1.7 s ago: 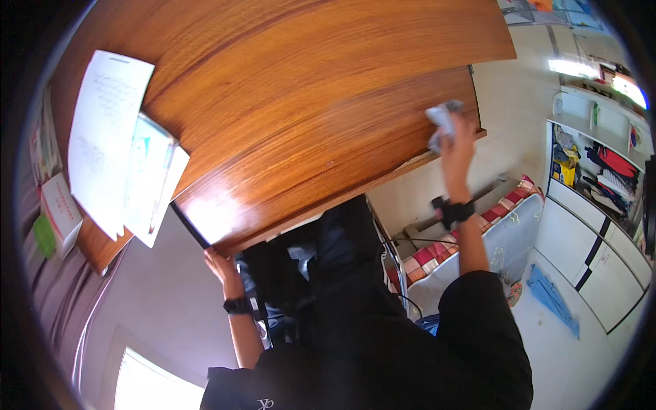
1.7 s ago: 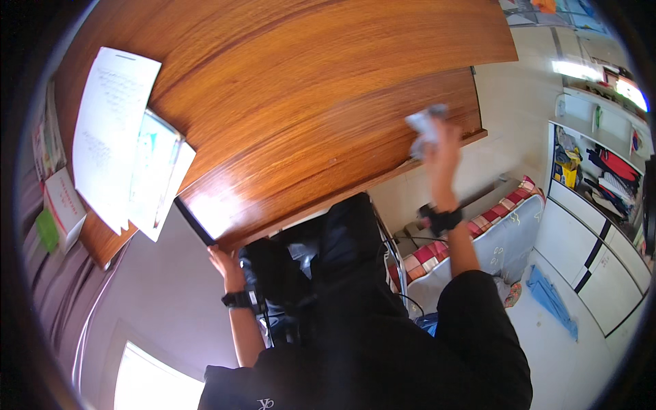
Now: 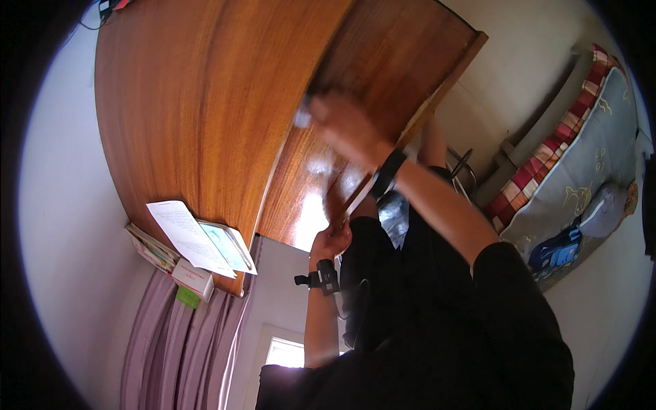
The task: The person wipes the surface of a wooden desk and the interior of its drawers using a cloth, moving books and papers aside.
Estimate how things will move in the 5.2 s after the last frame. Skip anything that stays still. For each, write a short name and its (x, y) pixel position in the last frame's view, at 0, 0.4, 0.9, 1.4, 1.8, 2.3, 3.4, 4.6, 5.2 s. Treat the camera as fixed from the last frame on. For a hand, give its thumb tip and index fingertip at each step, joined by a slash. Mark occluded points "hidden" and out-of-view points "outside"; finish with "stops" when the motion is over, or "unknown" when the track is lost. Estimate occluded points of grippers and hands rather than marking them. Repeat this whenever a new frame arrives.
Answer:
grey wiping cloth: (303, 113) (289, 152) outside outside (393, 4) outside (373, 45) outside (409, 94)
wooden sliding keyboard tray: (354, 118) (348, 110) (330, 116) (329, 117) (342, 112) (351, 118) (376, 128) (371, 120) (368, 120)
left hand: (330, 225)/(339, 217) (328, 225)/(335, 216) (324, 226)/(332, 218) (326, 224)/(332, 213) (335, 205)/(347, 194) (346, 186)/(361, 175) (356, 183)/(373, 173) (355, 185)/(370, 174) (353, 185)/(367, 173)
right hand: (323, 126)/(315, 113) (280, 172)/(276, 165) (359, 22)/(360, 4) (321, 23)/(322, 21) (401, 26)/outside (399, 14)/outside (393, 53)/(367, 26) (487, 9)/outside (432, 95)/(417, 99)

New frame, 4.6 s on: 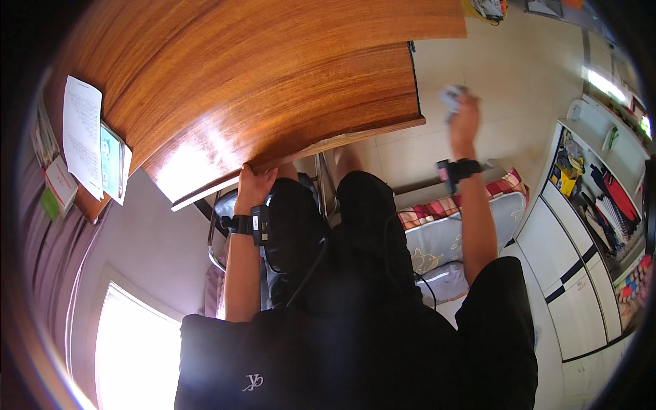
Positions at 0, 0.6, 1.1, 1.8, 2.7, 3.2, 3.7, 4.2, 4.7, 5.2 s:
grey wiping cloth: (452, 99) (338, 119) (449, 101) (425, 81) (326, 141) (274, 130) (201, 178) (171, 182) (172, 162) (303, 111)
wooden sliding keyboard tray: (287, 115) (285, 114) (281, 121) (283, 128) (272, 132) (272, 132) (272, 132) (288, 128) (282, 128) (283, 120)
left hand: (243, 161)/(258, 158) (241, 161)/(257, 156) (245, 164)/(258, 161) (252, 161)/(268, 156) (307, 143)/(316, 144) (272, 147)/(276, 151) (204, 186)/(199, 189) (181, 186)/(171, 185) (178, 168)/(167, 167) (284, 122)/(279, 108)
right hand: (445, 103)/(443, 92) (355, 130)/(342, 126) (459, 117)/(448, 108) (422, 93)/(424, 80) (336, 139)/(339, 119) (287, 151)/(283, 126) (269, 154)/(251, 131) (409, 114)/(409, 100) (403, 135)/(400, 125) (398, 144)/(394, 134)

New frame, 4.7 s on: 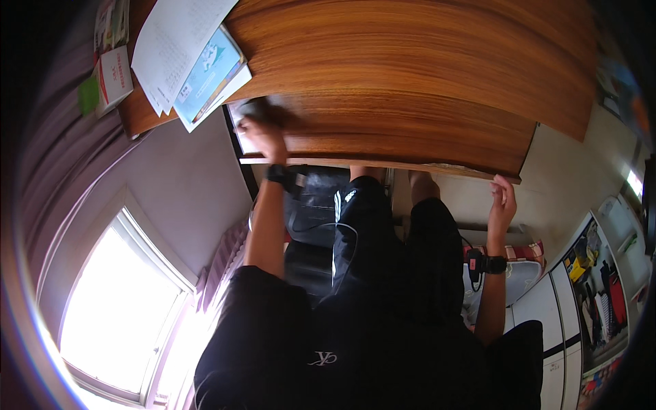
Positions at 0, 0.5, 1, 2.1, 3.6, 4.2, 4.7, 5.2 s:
grey wiping cloth: (258, 111) (432, 128) (368, 111) hidden (428, 117) (519, 152) (375, 119) (513, 136)
wooden sliding keyboard tray: (381, 128) (384, 121) (384, 121) (384, 121) (381, 109) (378, 116) stops
left hand: (263, 120)/(251, 113) (410, 128)/(411, 114) (373, 135)/(363, 111) (340, 81)/(320, 66) (425, 139)/(418, 110) (506, 165)/(521, 148) (379, 135)/(371, 111) (502, 145)/(506, 132)
right hand: (499, 186)/(498, 176) (491, 191)/(490, 182) (490, 205)/(488, 197) (493, 213)/(494, 204) (504, 172)/(502, 162) (504, 193)/(503, 182) (489, 207)/(489, 197) (486, 206)/(487, 197)

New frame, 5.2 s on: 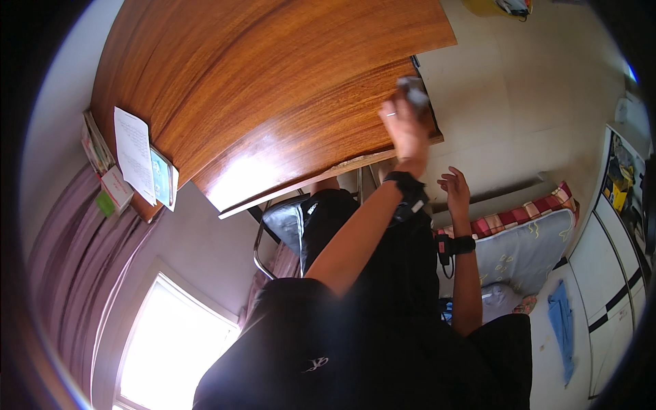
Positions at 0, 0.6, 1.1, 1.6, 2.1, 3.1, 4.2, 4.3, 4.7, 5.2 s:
grey wiping cloth: (413, 93) (325, 124) (263, 48) (276, 58) stops
white printed paper sheets: (134, 154) (134, 154) (134, 154) (134, 154) (139, 165) (240, 176) (194, 211) (194, 211) (194, 211) hidden
stack of books with light blue cover: (162, 177) (162, 177) (162, 177) (162, 177) (162, 177) (162, 177) (159, 172) (164, 178) (218, 215) (236, 181)
left hand: (406, 110)/(403, 94) (325, 139)/(309, 115) (254, 70)/(214, 67) (172, 200)/(173, 203) (153, 187)/(154, 190) (233, 197)/(222, 197) (173, 189)/(178, 187) (178, 198)/(183, 193) (234, 228)/(241, 221) (221, 192)/(217, 188)
right hand: (449, 177)/(449, 166) (426, 168)/(431, 154) (345, 159)/(346, 148) (176, 151)/(174, 136) (152, 124)/(154, 109) (283, 170)/(285, 162) (185, 177)/(178, 165) (210, 200)/(210, 187) (236, 196)/(240, 188) (268, 151)/(273, 144)

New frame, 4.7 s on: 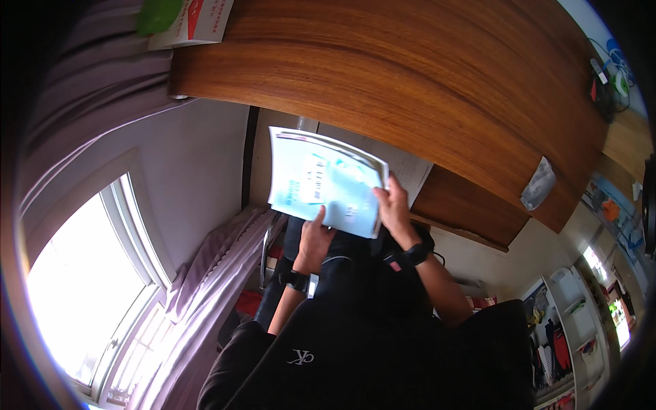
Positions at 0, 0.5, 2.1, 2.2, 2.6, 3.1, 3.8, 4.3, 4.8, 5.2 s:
grey wiping cloth: (538, 183) (538, 183) (538, 183) (538, 183) (538, 183) (538, 183) (538, 183) (538, 183) (538, 183) (529, 156)
wooden sliding keyboard tray: (415, 190) (415, 190) (415, 190) (415, 190) (415, 190) (420, 189) (429, 168) hidden hidden hidden
stack of books with light blue cover: (327, 182) (373, 167) (466, 203) (467, 204) (474, 202) stops
left hand: (318, 205)/(321, 199) (323, 151)/(318, 142) (359, 170)/(363, 141) (359, 170)/(363, 141) (284, 164)/(279, 166) (296, 156)/(307, 159) (298, 124)/(316, 124) (308, 89)/(320, 84) (306, 105)/(319, 104) (367, 134)/(369, 136)
right hand: (375, 186)/(381, 180) (422, 173)/(425, 170) (482, 224)/(485, 218) (482, 224)/(485, 219) (487, 244)/(490, 247) (483, 235)/(480, 232) (498, 209)/(500, 205) (510, 195)/(510, 189) (510, 207)/(511, 207) (517, 169)/(536, 165)

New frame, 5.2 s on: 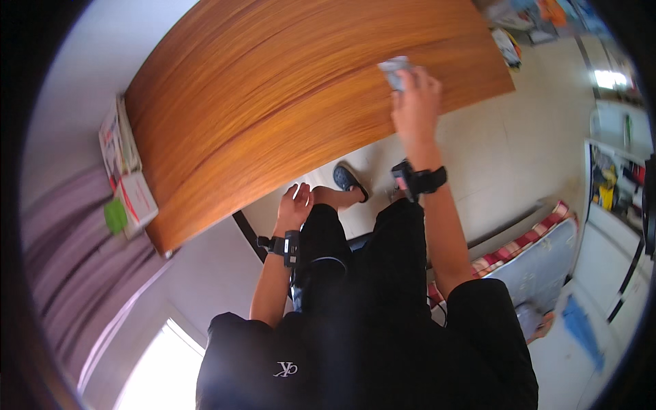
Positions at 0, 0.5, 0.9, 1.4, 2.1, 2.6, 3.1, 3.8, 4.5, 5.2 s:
grey wiping cloth: (396, 72) (354, 169) (380, 191) (443, 174) (333, 198) (290, 191) (289, 197) (268, 240) (192, 265) (195, 263)
wooden drawer with keys: hidden (216, 195) (216, 195) (216, 195) (216, 195) (216, 186) (216, 206) (231, 246) (229, 257) (228, 260)
left hand: (295, 186)/(300, 185) (349, 141)/(352, 140) (327, 162)/(332, 162) (254, 216)/(255, 217) (226, 197)/(229, 191) (220, 192)/(231, 188) (214, 208)/(223, 209) (234, 254)/(233, 247) (196, 264)/(193, 264) (202, 262)/(200, 259)
right hand: (397, 94)/(403, 71) (373, 177)/(369, 167) (390, 205)/(391, 197) (445, 189)/(452, 179) (334, 228)/(333, 211) (285, 213)/(278, 198) (285, 212)/(278, 202) (267, 249)/(258, 244) (243, 238)/(239, 236) (241, 242)/(236, 240)

